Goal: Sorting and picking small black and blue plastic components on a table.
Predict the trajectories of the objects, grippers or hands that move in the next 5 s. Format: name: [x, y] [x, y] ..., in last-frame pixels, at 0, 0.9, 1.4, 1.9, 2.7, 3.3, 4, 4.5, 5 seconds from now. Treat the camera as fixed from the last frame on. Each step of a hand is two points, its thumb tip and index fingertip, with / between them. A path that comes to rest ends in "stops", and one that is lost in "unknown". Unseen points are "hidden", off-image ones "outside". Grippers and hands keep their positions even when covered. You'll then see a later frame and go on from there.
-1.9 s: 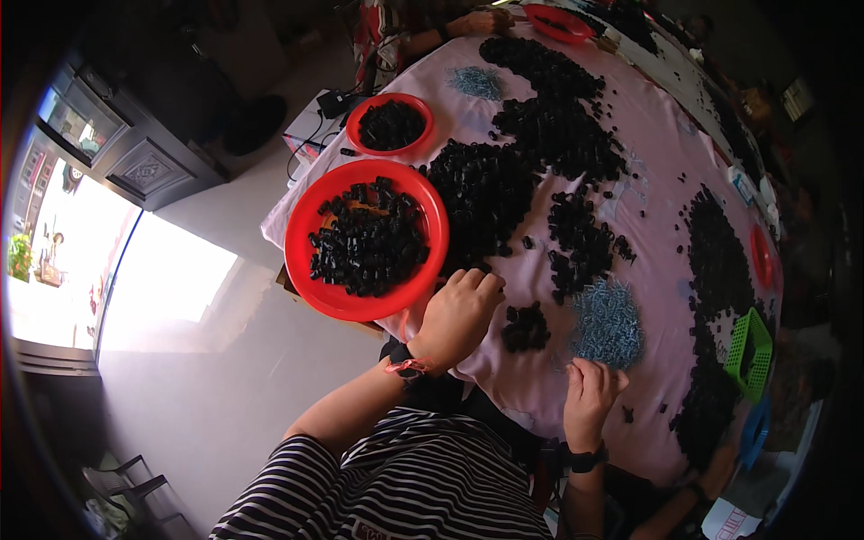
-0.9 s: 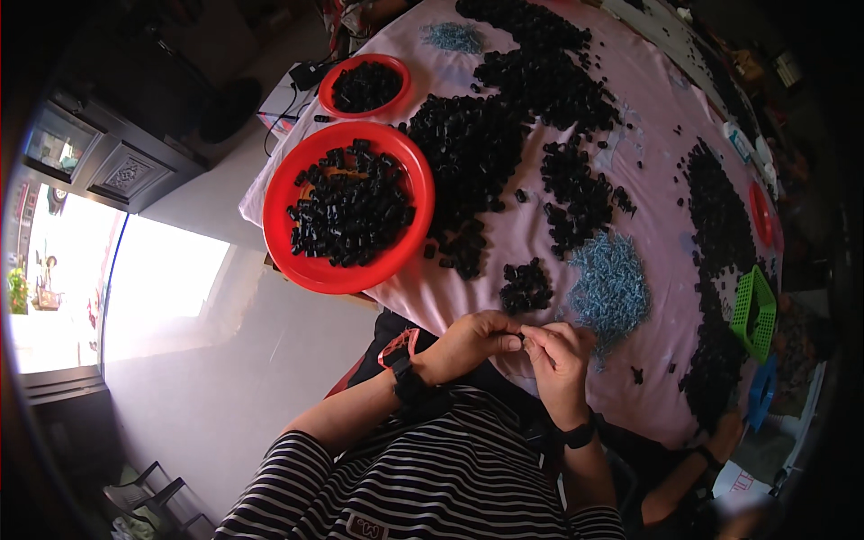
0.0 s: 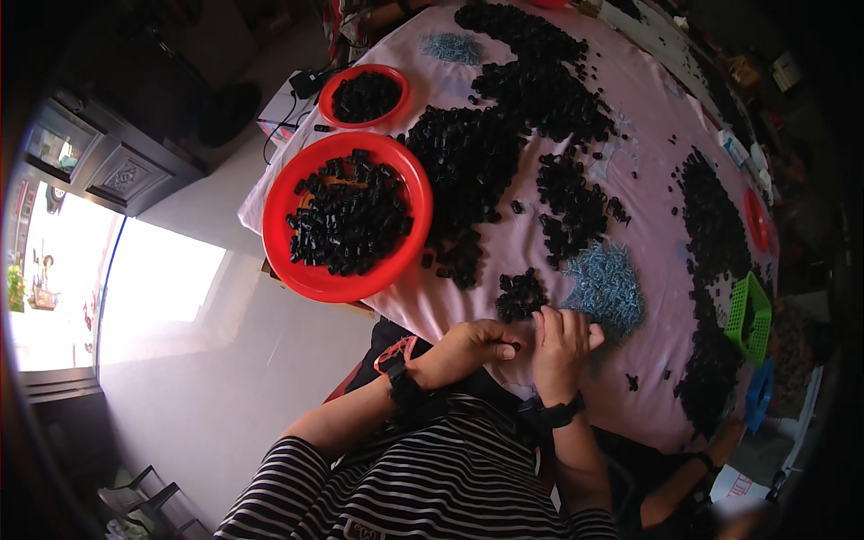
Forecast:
small black plastic housing: [516, 347] [516, 343] [516, 341] [517, 353] [516, 362] [516, 373] [512, 371] [517, 367] [522, 367]
left hand: [512, 355]/[519, 345] [514, 352]/[520, 343] [513, 351]/[520, 345] [516, 346]/[520, 358] [514, 348]/[515, 367] [514, 361]/[513, 380] [510, 363]/[514, 366] [513, 359]/[514, 373] [518, 354]/[522, 369]
right hand: [539, 315]/[546, 309] [530, 341]/[526, 330] [525, 343]/[524, 332] [523, 356]/[523, 345] [513, 374]/[527, 357] [507, 375]/[522, 367] [507, 378]/[524, 356] [509, 374]/[528, 357] [513, 372]/[533, 351]

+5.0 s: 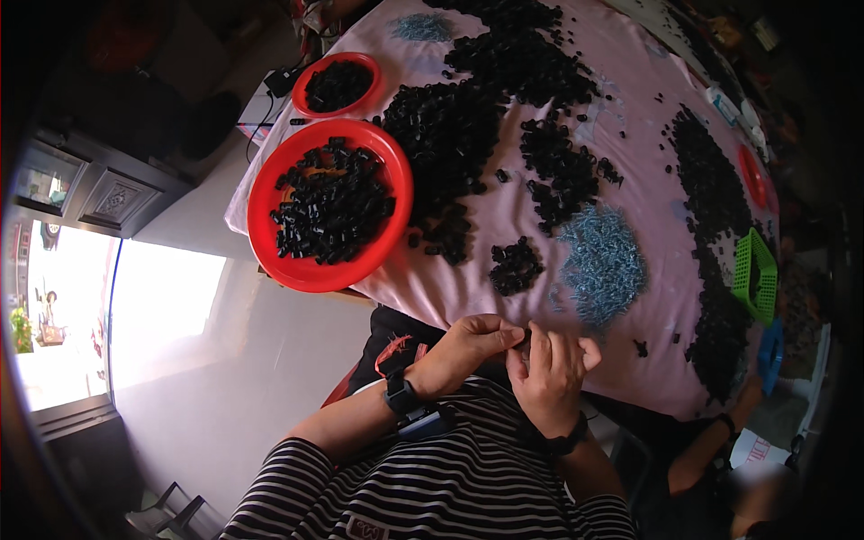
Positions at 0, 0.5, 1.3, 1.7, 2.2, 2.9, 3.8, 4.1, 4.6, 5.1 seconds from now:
left hand: [518, 327]/[525, 343] [513, 330]/[519, 347] [519, 341]/[521, 344] [519, 338]/[523, 352] [507, 330]/[513, 340] [501, 328]/[512, 336] [507, 333]/[518, 339] [504, 329]/[520, 328] [511, 335]/[518, 338] [513, 334]/[516, 339]
right hand: [516, 346]/[534, 322] [515, 347]/[527, 326] [515, 353]/[529, 334] [517, 352]/[530, 334] [529, 318]/[535, 302] [538, 277]/[543, 267] [536, 280]/[538, 273] [544, 306]/[542, 290] [528, 332]/[526, 320] [528, 336]/[528, 323]

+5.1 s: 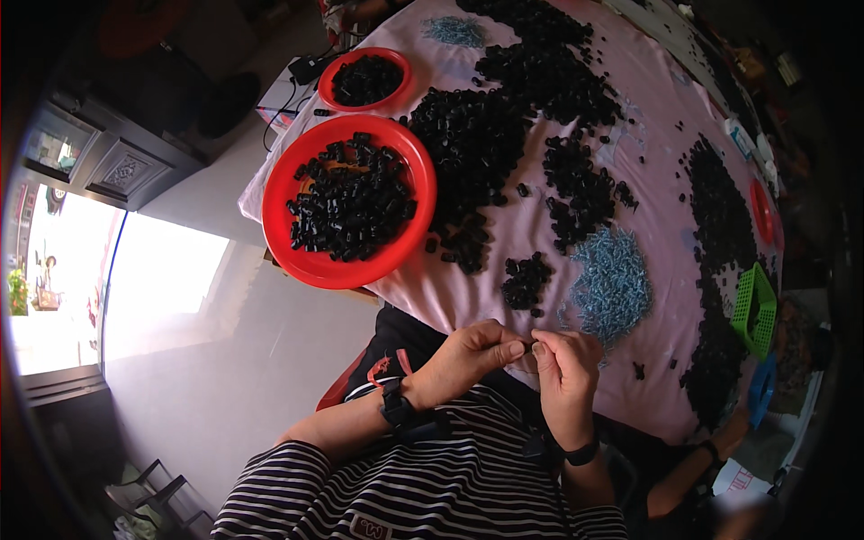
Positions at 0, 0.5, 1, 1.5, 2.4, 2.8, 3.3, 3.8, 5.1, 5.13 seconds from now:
small black plastic housing: [525, 347] [524, 351] [523, 344] hidden hidden hidden hidden [503, 340] hidden hidden
left hand: [519, 347]/[521, 352] [522, 352]/[519, 352] [518, 345]/[520, 352] [519, 346]/[524, 352] [521, 354]/[522, 361] [520, 354]/[518, 373] [507, 339]/[514, 344] [498, 325]/[511, 345] [508, 305]/[507, 309] [510, 308]/[510, 310]
right hand: [534, 350]/[535, 338] [533, 348]/[536, 342] [524, 359]/[531, 339] [516, 366]/[531, 342] [516, 368]/[532, 351] [514, 370]/[528, 360] [588, 313]/[602, 292] [599, 304]/[602, 299] [595, 310]/[603, 292] [594, 309]/[601, 289]

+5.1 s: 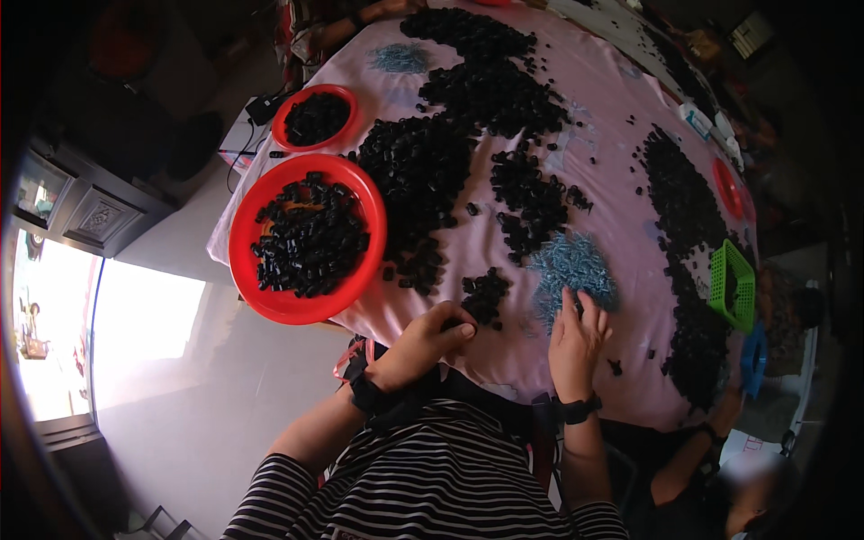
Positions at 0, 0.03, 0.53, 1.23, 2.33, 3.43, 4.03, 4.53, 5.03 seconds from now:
small black plastic housing: [459, 324] [459, 325] [480, 342] [481, 348] [481, 346] [487, 339] [485, 345] [483, 341] [494, 355]
small black plastic cap: [497, 325] [497, 325] [497, 325] [497, 325] [497, 325] hidden hidden [518, 338] [509, 347]
small light blue pin: hidden hidden hidden [569, 302] [564, 313] [491, 340] hidden hidden hidden
left hand: [471, 322]/[472, 326] [473, 325]/[475, 327] [479, 343]/[488, 340] [480, 353]/[485, 351] [480, 351]/[484, 349] [482, 344]/[488, 339] [481, 351]/[486, 344] [482, 346]/[488, 343] [494, 362]/[497, 356]
right hand: [562, 315]/[567, 297] [560, 314]/[564, 294] [575, 304]/[576, 297] [571, 308]/[573, 304] [570, 311]/[566, 317] [492, 346]/[489, 328] [506, 326]/[507, 320] [515, 340]/[519, 332] [509, 350]/[511, 341]

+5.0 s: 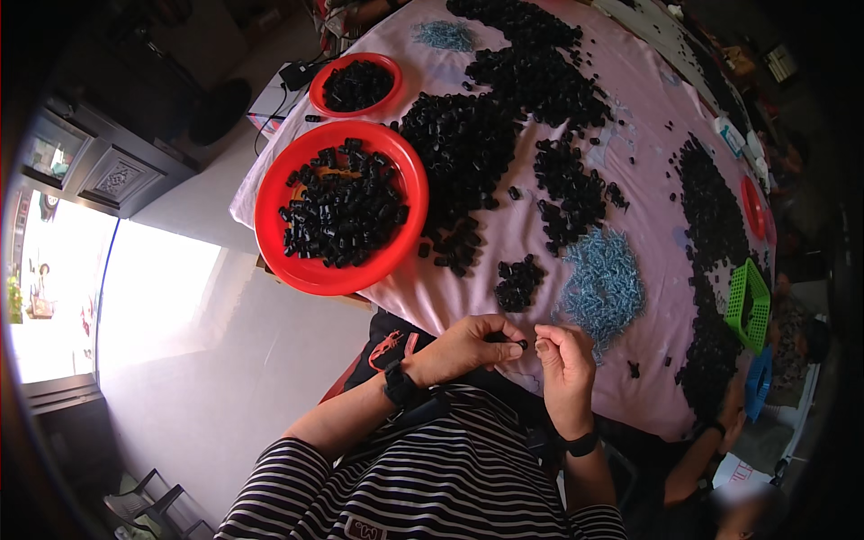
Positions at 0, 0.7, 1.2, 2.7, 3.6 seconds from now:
left hand: [521, 351]/[524, 345] [524, 354]/[527, 346] [525, 346]/[528, 352] [520, 356]/[512, 375] [500, 326]/[516, 347]
right hand: [539, 340]/[542, 331] [536, 347]/[535, 335] [533, 356]/[532, 334] [506, 376]/[522, 373] [596, 309]/[597, 301]

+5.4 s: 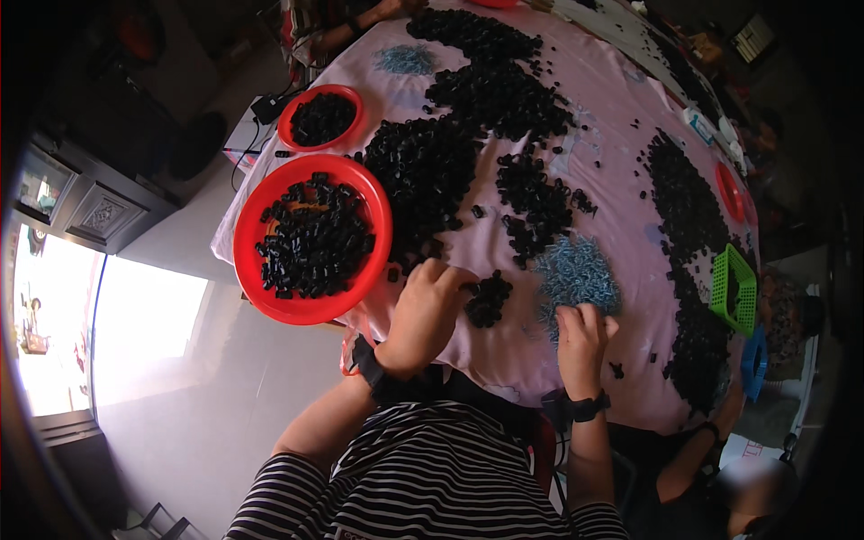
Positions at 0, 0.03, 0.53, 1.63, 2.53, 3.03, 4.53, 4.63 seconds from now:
left hand: [458, 293]/[467, 272] [468, 307]/[476, 287] [496, 369]/[504, 354] [501, 364]/[506, 346] [497, 351]/[505, 341] [493, 352]/[499, 340] [496, 366]/[503, 355] [496, 366]/[502, 356]
right hand: [561, 318]/[562, 309] [561, 318]/[561, 310] [568, 321]/[570, 318] [503, 354]/[502, 343] [517, 344]/[518, 338] [511, 346]/[510, 338] [533, 264]/[528, 249] [531, 268]/[520, 250]

